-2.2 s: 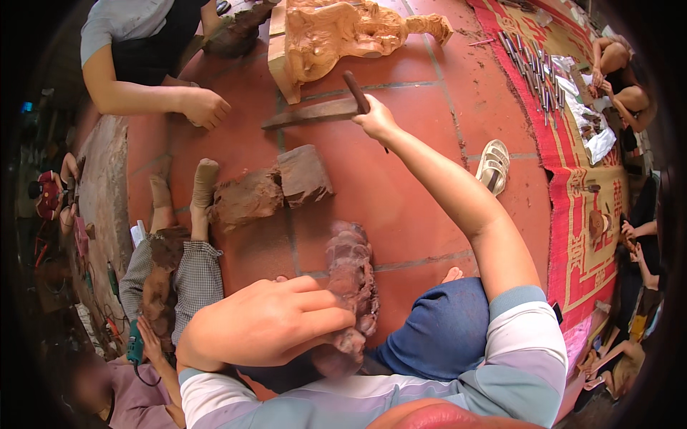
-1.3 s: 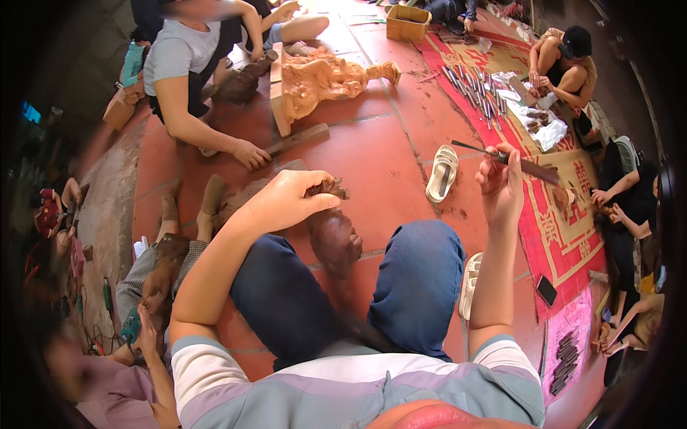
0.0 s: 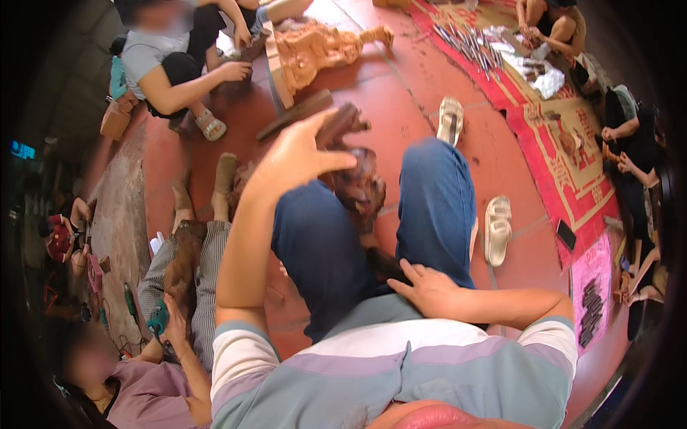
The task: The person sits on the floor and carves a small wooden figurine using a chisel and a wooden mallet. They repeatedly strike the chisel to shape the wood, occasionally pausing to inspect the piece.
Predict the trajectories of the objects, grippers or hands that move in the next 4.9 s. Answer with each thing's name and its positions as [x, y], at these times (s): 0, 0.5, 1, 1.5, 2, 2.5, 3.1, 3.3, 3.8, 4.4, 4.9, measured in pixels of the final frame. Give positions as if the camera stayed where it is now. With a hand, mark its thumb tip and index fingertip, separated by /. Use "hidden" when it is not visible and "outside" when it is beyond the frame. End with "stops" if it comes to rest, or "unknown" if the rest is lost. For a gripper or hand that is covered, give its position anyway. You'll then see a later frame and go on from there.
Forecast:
small dark wooden figurine: [357, 182] [361, 185] [364, 188] [367, 196] [357, 175] [361, 189] [364, 193] [348, 193] stops
wooden-handled chisel: [333, 130] [328, 130] [316, 140] [355, 171] [339, 189] [327, 189] [339, 194] [386, 200] [454, 204] [433, 175] [430, 169]
long dark wooden mallet: [391, 269] [425, 287] [516, 189] [421, 171] [390, 192] [436, 196] [510, 206] [512, 196] [521, 216] [501, 207] [504, 189]
left hand: [351, 159]/[340, 116] [348, 168]/[337, 113] [343, 167]/[317, 121] [361, 188]/[355, 153] [345, 195]/[337, 165] [337, 201]/[330, 166] [347, 203]/[342, 177] [401, 213]/[389, 181] [484, 211]/[485, 184] [464, 171]/[458, 154] [459, 163]/[451, 145]
right hand: [412, 301]/[391, 279] [478, 311]/[456, 285] [481, 270]/[471, 215] [411, 195]/[397, 164] [384, 217]/[374, 192] [431, 210]/[414, 179] [503, 199]/[498, 171] [489, 223]/[498, 195] [494, 238]/[503, 218] [482, 232]/[486, 213] [491, 220]/[491, 195]

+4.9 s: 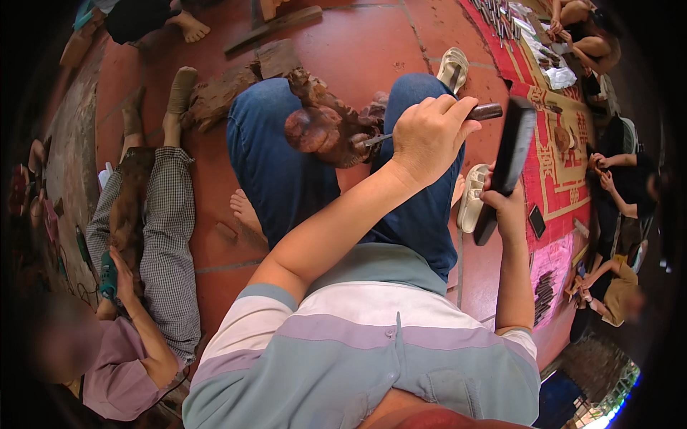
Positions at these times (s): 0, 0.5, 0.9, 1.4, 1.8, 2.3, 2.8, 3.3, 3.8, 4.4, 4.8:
wooden-handled chisel: [440, 122] [442, 118] [453, 141] [447, 136] [450, 138] [457, 146] [440, 134] [437, 126] [446, 130] stops
long dark wooden mallet: [507, 166] [513, 157] [513, 168] [500, 175] [491, 183] [496, 181] [508, 175] [499, 170] [503, 167] [507, 166] [520, 167]
left hand: [476, 126]/[472, 103] [476, 122]/[474, 94] [481, 142]/[487, 113] [481, 147]/[488, 119] [486, 154]/[492, 127] [485, 157]/[495, 132] [477, 140]/[480, 116] [473, 131]/[472, 107] [477, 138]/[482, 110] [478, 134]/[483, 105] [474, 132]/[480, 100]
right hand: [484, 194]/[491, 167] [491, 188]/[496, 158] [487, 197]/[494, 164] [477, 184]/[482, 167] [472, 191]/[476, 172] [472, 192]/[481, 169] [482, 186]/[492, 162] [479, 194]/[489, 166] [479, 192]/[490, 163] [480, 189]/[493, 161] [485, 189]/[499, 161]

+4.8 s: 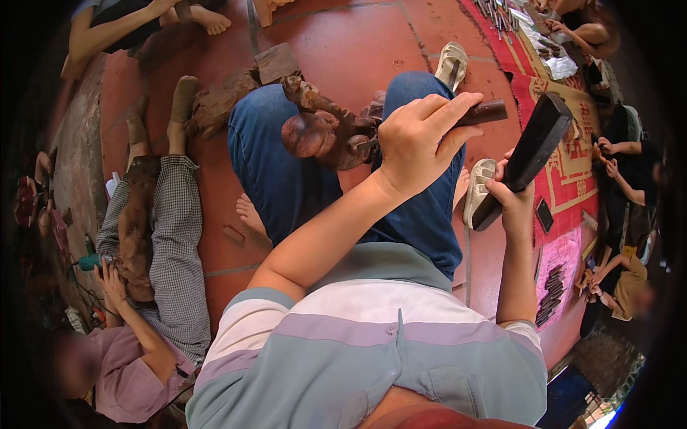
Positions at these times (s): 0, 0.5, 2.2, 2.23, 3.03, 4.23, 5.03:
wooden-handled chisel: [440, 123] [441, 133] [446, 140] [445, 140] [434, 152] [442, 137] [434, 127]
long dark wooden mallet: [523, 161] [534, 165] [527, 175] [531, 176] [530, 187] [500, 187] [500, 180]
left hand: [472, 127]/[475, 95] [469, 143]/[477, 110] [484, 153]/[484, 121] [484, 152]/[484, 120] [473, 178]/[472, 140] [476, 147]/[487, 123] [468, 132]/[478, 109]
right hand: [488, 184]/[501, 156] [496, 186]/[509, 162] [490, 190]/[506, 167] [491, 189]/[508, 166] [488, 198]/[506, 179] [468, 206]/[483, 181] [470, 197]/[482, 170]

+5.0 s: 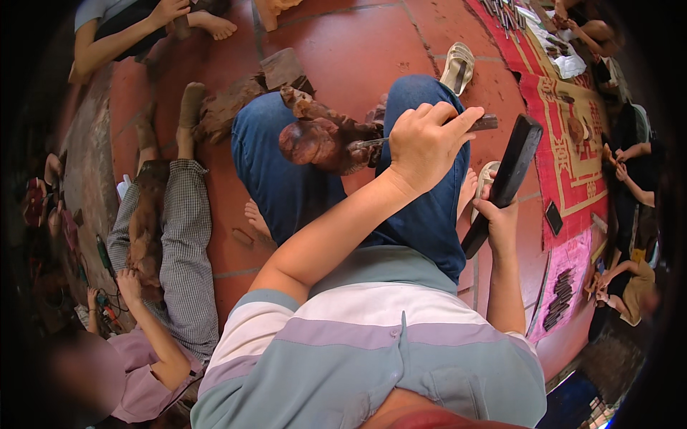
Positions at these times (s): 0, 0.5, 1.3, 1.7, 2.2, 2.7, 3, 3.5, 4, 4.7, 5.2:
wooden-handled chisel: [436, 132] [440, 141] [442, 139] [437, 131] [440, 126] [431, 118] [451, 131] [440, 144] [443, 156] [452, 142] [437, 136]
long dark wooden mallet: [506, 184] [516, 183] [513, 184] [503, 174] [514, 161] [511, 154] [523, 166] [520, 176] [508, 179] stops
left hand: [471, 137]/[480, 113] [472, 150]/[486, 126] [475, 148]/[487, 123] [469, 134]/[477, 108] [467, 134]/[473, 103] [459, 123]/[463, 89] [481, 138]/[498, 111] [471, 154]/[485, 128] [469, 168]/[482, 142] [480, 153]/[501, 126] [464, 145]/[481, 117]
right hand: [475, 202]/[488, 173] [482, 200]/[497, 173] [478, 203]/[494, 177] [479, 199]/[491, 167] [492, 184]/[505, 158] [490, 185]/[500, 150] [490, 190]/[504, 154] [483, 192]/[502, 162] [479, 195]/[496, 171] [473, 202]/[492, 171] [471, 197]/[485, 167]

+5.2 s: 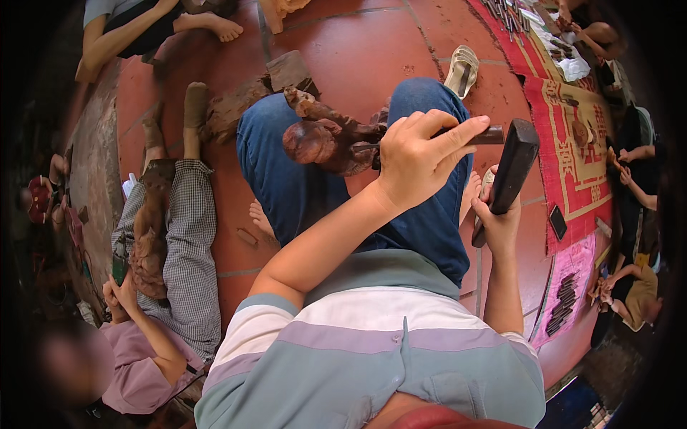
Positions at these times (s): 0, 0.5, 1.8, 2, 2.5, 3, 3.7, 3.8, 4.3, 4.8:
wooden-handled chisel: [440, 138] [454, 145] [334, 224] [342, 225] [358, 220] [306, 209] [354, 220] [369, 221] [415, 159] [451, 170]
long dark wooden mallet: [509, 180] [513, 186] [460, 180] [451, 189] [458, 280] [442, 263] [448, 277] [445, 262] [543, 198] [507, 198]
left hand: [467, 148]/[484, 119] [484, 158]/[501, 128] [364, 222]/[336, 223] [371, 219]/[347, 222] [383, 205]/[364, 209] [349, 192]/[319, 186] [387, 212]/[374, 209] [397, 207]/[396, 197] [434, 169]/[423, 140] [486, 198]/[476, 166]
right hand: [474, 200]/[489, 171] [475, 205]/[494, 174] [448, 216]/[459, 181] [455, 219]/[461, 181] [457, 254]/[455, 244] [451, 251]/[440, 232] [459, 250]/[449, 232] [466, 245]/[460, 214] [489, 201]/[513, 173] [470, 216]/[487, 200]

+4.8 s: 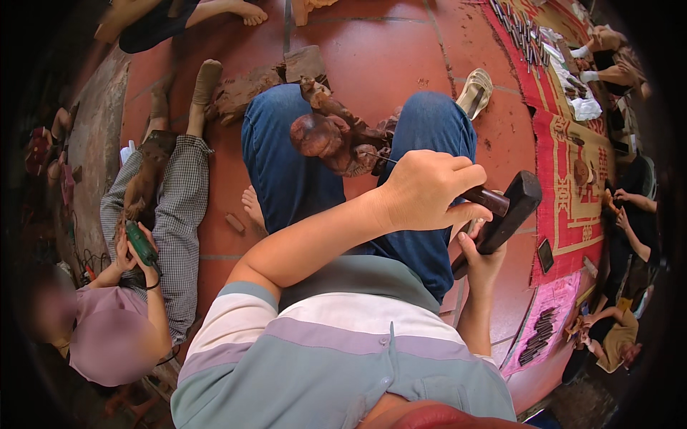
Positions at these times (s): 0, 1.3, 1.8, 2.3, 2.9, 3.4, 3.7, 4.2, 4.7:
wooden-handled chisel: [451, 186] [462, 168] [447, 141] [444, 136] [441, 114] [446, 165] [446, 167] [451, 180] [443, 175]
long dark wooden mallet: [500, 223] [515, 218] [528, 200] [525, 184] [523, 171] [533, 194] [540, 198] [551, 214] [552, 207]
left hand: [480, 218]/[475, 186] [492, 191]/[497, 165] [493, 155]/[490, 125] [488, 145]/[485, 112] [480, 118]/[475, 85] [493, 193]/[490, 156] [490, 195]/[485, 160] [488, 221]/[490, 171] [484, 212]/[483, 168]
right hand: [461, 235]/[480, 222] [477, 229]/[502, 199] [490, 209]/[518, 177] [490, 205]/[514, 167] [490, 195]/[511, 152] [490, 215]/[513, 183] [495, 212]/[521, 180] [510, 220]/[540, 191] [502, 218]/[538, 180]

